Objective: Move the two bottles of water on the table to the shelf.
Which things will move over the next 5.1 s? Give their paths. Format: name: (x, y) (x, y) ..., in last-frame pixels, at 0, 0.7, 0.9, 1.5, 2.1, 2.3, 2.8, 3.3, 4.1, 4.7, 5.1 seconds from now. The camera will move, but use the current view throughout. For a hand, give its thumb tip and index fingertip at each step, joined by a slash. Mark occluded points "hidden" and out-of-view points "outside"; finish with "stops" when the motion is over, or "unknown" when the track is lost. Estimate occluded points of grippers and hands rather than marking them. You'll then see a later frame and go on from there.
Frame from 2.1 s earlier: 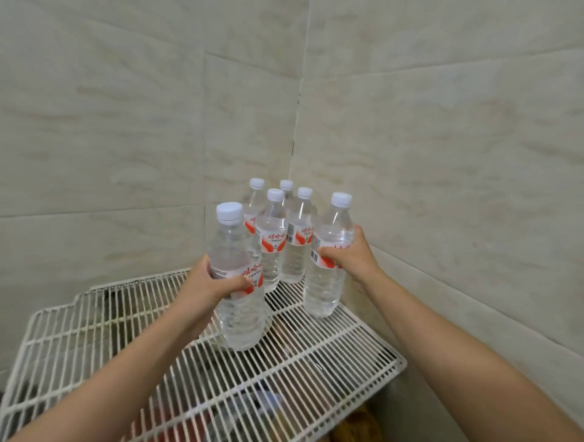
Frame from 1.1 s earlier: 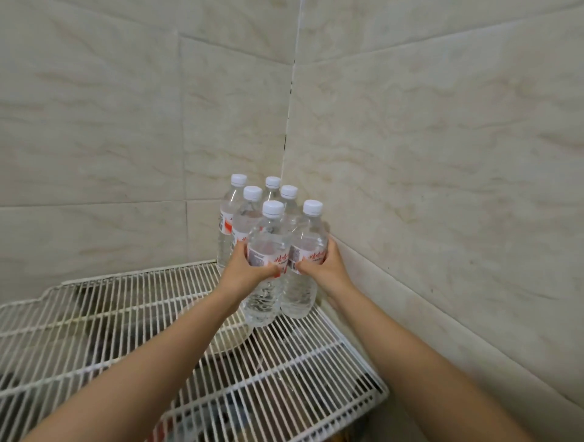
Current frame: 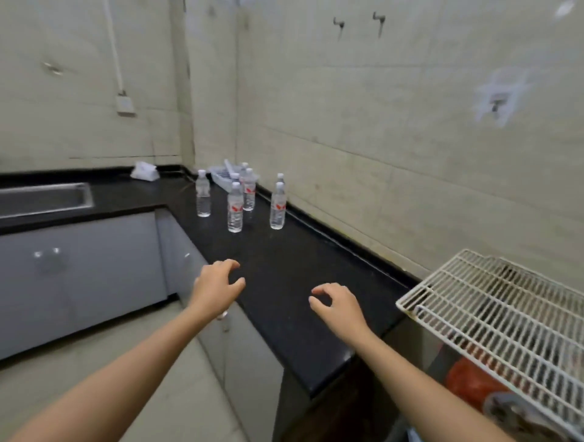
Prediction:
clear water bottle with red label: (203, 194) (203, 194) (203, 194) (203, 194) (203, 194) (203, 194) (203, 194) (207, 192) (211, 192) (201, 190) (171, 189)
clear water bottle with red label: (244, 176) (244, 176) (244, 176) (244, 176) (244, 176) (244, 176) (244, 176) (244, 176) (242, 179) (204, 178) (175, 173)
left hand: (242, 276)/(236, 264) (23, 250)/(26, 240) (60, 239)/(61, 232) (103, 198)/(103, 195) (104, 180)/(107, 178) (126, 183)/(129, 182) (164, 178)/(167, 177) (198, 187)/(202, 187) (244, 180)/(248, 174) (202, 182)/(213, 177) (168, 174)/(188, 174)
right hand: (309, 295)/(309, 289) (117, 254)/(122, 252) (144, 245)/(147, 243) (166, 212)/(168, 211) (157, 195)/(163, 195) (167, 197)/(175, 197) (191, 188)/(212, 187) (199, 188)/(212, 180) (206, 186)/(222, 185) (197, 187)/(210, 182) (168, 184)/(184, 179)

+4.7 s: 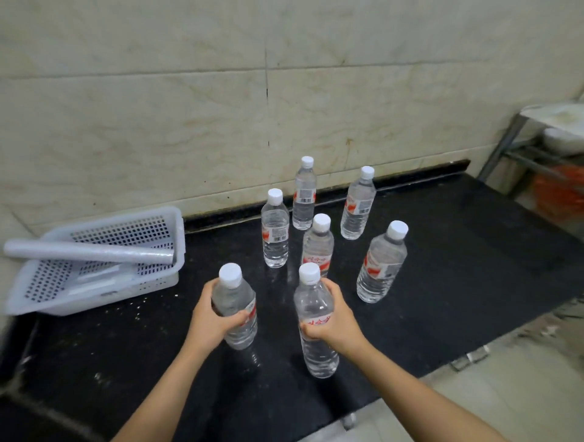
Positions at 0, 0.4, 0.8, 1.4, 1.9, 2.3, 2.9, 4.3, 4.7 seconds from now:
clear water bottle with red label: (316, 321) (473, 386) outside outside outside outside outside outside outside
clear water bottle with red label: (235, 306) (374, 372) outside outside outside outside outside outside outside
left hand: (255, 316)/(232, 281) (402, 402)/(370, 326) outside outside outside outside outside outside outside/(575, 67)
right hand: (303, 329)/(310, 284) (461, 400)/(472, 331) outside outside outside outside outside outside outside

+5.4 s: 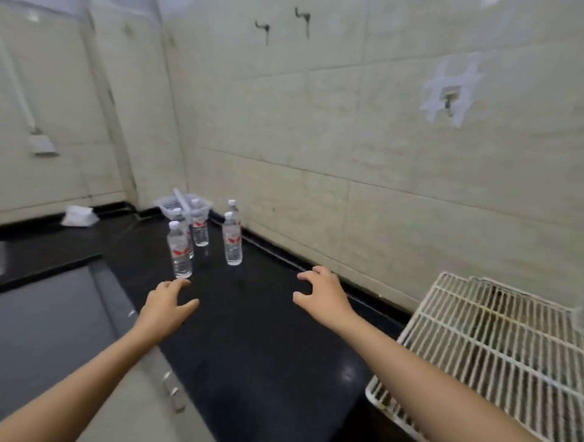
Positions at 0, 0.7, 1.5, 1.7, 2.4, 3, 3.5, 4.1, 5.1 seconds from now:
clear water bottle with red label: (180, 250) (180, 250) (180, 250) (180, 250) (172, 253) (168, 262) (174, 294) (60, 419) outside
clear water bottle with red label: (183, 230) (183, 230) (183, 230) (183, 230) (183, 230) (181, 238) (172, 256) (148, 315) (412, 261)
left hand: (195, 302)/(187, 284) outside (74, 246)/(69, 237) (107, 245)/(105, 237) (159, 234)/(172, 222) (173, 241)/(186, 231) (159, 257)/(178, 245) (102, 312)/(161, 311) (404, 263)/(424, 246)
right hand: (293, 291)/(296, 272) (120, 315)/(133, 299) (174, 248)/(191, 233) (175, 254)/(189, 236) (158, 250)/(177, 242) (153, 256)/(174, 250) (154, 280)/(180, 278) (38, 374)/(71, 383) (570, 375)/outside

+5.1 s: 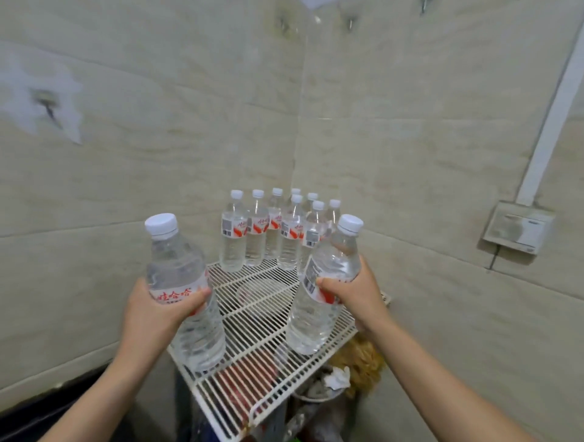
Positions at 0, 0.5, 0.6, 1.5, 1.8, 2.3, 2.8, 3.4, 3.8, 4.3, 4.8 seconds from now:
clear water bottle with red label: (325, 285) (280, 235) (279, 235) stops
clear water bottle with red label: (184, 293) (222, 257) (223, 258) (254, 240) (260, 237) (252, 240) stops
left hand: (215, 296)/(199, 272) (253, 251)/(221, 245) (254, 252)/(221, 246) (272, 233)/(244, 231) (282, 229)/(251, 228) (250, 272)/(219, 256) (149, 346)/(108, 336) unknown
right hand: (311, 283)/(330, 251) (274, 236)/(278, 214) (268, 231)/(277, 212) (275, 248)/(272, 250) (276, 253)/(271, 247) (268, 267)/(266, 254) (203, 309)/(195, 285) unknown

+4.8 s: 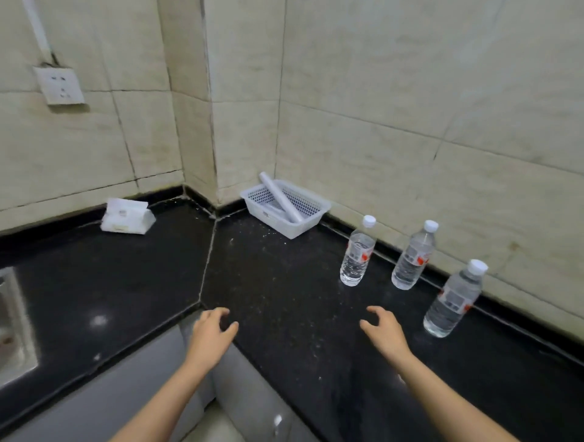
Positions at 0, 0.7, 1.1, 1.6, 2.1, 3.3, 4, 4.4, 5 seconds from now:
clear water bottle with red label: (358, 252) (358, 252) (360, 252) (358, 253) (343, 288) hidden hidden hidden hidden
clear water bottle with red label: (414, 255) (414, 255) (416, 256) (400, 268) (369, 344) hidden hidden hidden hidden
left hand: (234, 323)/(226, 313) (346, 274)/(333, 247) (373, 256)/(360, 227) (365, 258)/(363, 232) (343, 294)/(362, 267) unknown
right hand: (361, 325)/(366, 311) (394, 298)/(408, 292) (398, 261)/(429, 259) (382, 271)/(404, 269) (353, 343)/(372, 349) unknown

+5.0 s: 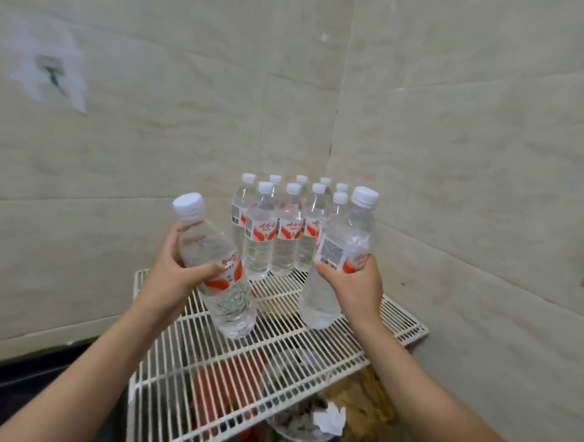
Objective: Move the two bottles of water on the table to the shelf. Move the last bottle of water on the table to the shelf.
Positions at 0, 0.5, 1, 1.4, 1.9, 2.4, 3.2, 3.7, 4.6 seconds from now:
clear water bottle with red label: (215, 267) (266, 238) (280, 241) (282, 244) (282, 244) hidden hidden hidden hidden
clear water bottle with red label: (339, 258) (303, 241) (307, 243) (316, 243) (316, 243) hidden hidden hidden hidden
left hand: (232, 274)/(205, 222) (281, 245)/(264, 212) (293, 243)/(268, 209) (269, 278)/(237, 250) outside unknown
right hand: (315, 263)/(341, 258) (284, 242)/(313, 241) (294, 253)/(307, 256) (303, 272)/(325, 282) outside/(150, 427) unknown

